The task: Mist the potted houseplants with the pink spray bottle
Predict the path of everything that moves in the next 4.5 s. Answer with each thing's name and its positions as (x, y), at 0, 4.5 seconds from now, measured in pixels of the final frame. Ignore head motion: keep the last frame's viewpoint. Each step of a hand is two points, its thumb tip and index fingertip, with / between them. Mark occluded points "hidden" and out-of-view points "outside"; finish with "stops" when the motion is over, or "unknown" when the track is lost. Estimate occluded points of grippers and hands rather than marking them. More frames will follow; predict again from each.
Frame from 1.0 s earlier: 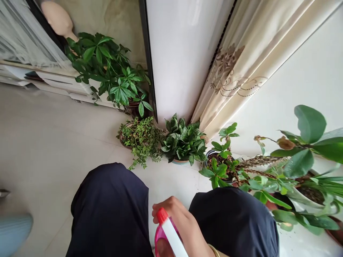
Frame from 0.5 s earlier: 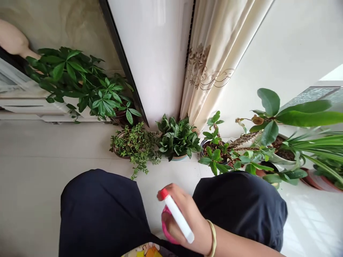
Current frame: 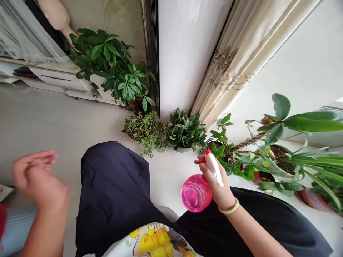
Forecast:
pink spray bottle: (199, 188) (202, 173)
left hand: (47, 159)/(58, 154) (194, 169)/(196, 170)
right hand: (200, 163)/(199, 159) (205, 151)/(207, 155)

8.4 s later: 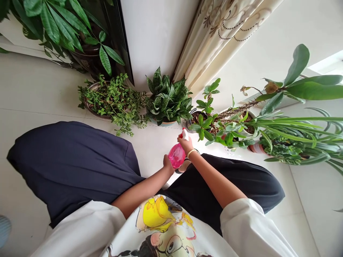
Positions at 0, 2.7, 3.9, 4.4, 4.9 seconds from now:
pink spray bottle: (178, 153) (171, 152) (173, 152) (174, 153) (168, 148)
right hand: (178, 140)/(179, 138) (166, 138)/(166, 136) (169, 137)/(170, 135) (171, 137)/(173, 136) (166, 136)/(168, 136)

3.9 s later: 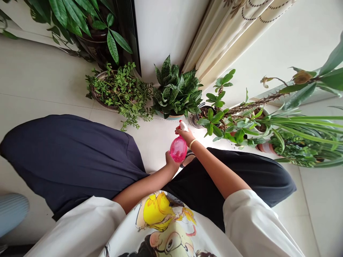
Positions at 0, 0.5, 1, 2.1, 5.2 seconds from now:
right hand: (176, 131)/(177, 129) (178, 131)/(180, 130) (173, 130)/(175, 130) (176, 130)/(181, 133) (182, 119)/(183, 124)

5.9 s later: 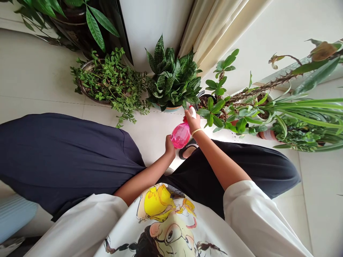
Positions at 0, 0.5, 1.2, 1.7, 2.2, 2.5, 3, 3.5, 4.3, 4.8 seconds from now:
pink spray bottle: (182, 132) (187, 122) (182, 130) (187, 124) (183, 124) (184, 126) (187, 122) (184, 125) (180, 133) (182, 136)
left hand: (172, 135)/(176, 134) (173, 124)/(184, 123) (171, 135)/(184, 133) (172, 128)/(187, 129) (171, 130)/(184, 127) (171, 131)/(185, 129) (173, 125)/(187, 123) (174, 127)/(185, 125) (172, 139)/(181, 135) (176, 141)/(185, 139)
right hand: (183, 109)/(186, 114) (191, 94)/(193, 101) (178, 105)/(181, 109) (191, 99)/(192, 103) (182, 97)/(183, 103) (184, 99)/(186, 105) (190, 89)/(191, 97) (187, 99)/(187, 103) (174, 111)/(176, 115) (174, 115)/(179, 119)

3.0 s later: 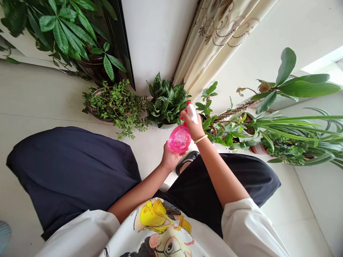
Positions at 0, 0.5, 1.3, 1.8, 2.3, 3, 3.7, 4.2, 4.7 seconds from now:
pink spray bottle: (181, 136) (178, 139) (175, 147) (177, 150) (185, 149) (184, 144) (149, 144) (102, 157) (126, 133)
left hand: (169, 139)/(181, 138) (169, 141)/(179, 140) (168, 152)/(176, 148) (172, 155)/(180, 152) (176, 151)/(187, 152) (170, 149)/(182, 148) (135, 148)/(144, 142) (80, 167)/(95, 161) unknown
right hand: (181, 110)/(182, 116) (179, 117)/(180, 121) (169, 127)/(171, 131) (169, 130)/(173, 134) (186, 127)/(187, 131) (187, 121)/(185, 124) (128, 125)/(135, 109) (72, 176)/(86, 136) (123, 114)/(132, 98)

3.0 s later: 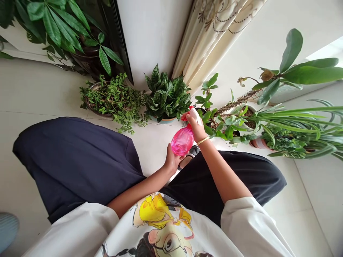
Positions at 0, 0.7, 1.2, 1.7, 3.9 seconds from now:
pink spray bottle: (183, 138) (147, 137) (99, 149) (123, 125) (107, 130)
left hand: (170, 143)/(182, 142) (134, 142)/(143, 136) (78, 159)/(93, 154) unknown
right hand: (186, 114)/(184, 117) (122, 115)/(131, 100) (66, 165)/(82, 128) (117, 103)/(128, 88) (105, 137)/(109, 121)

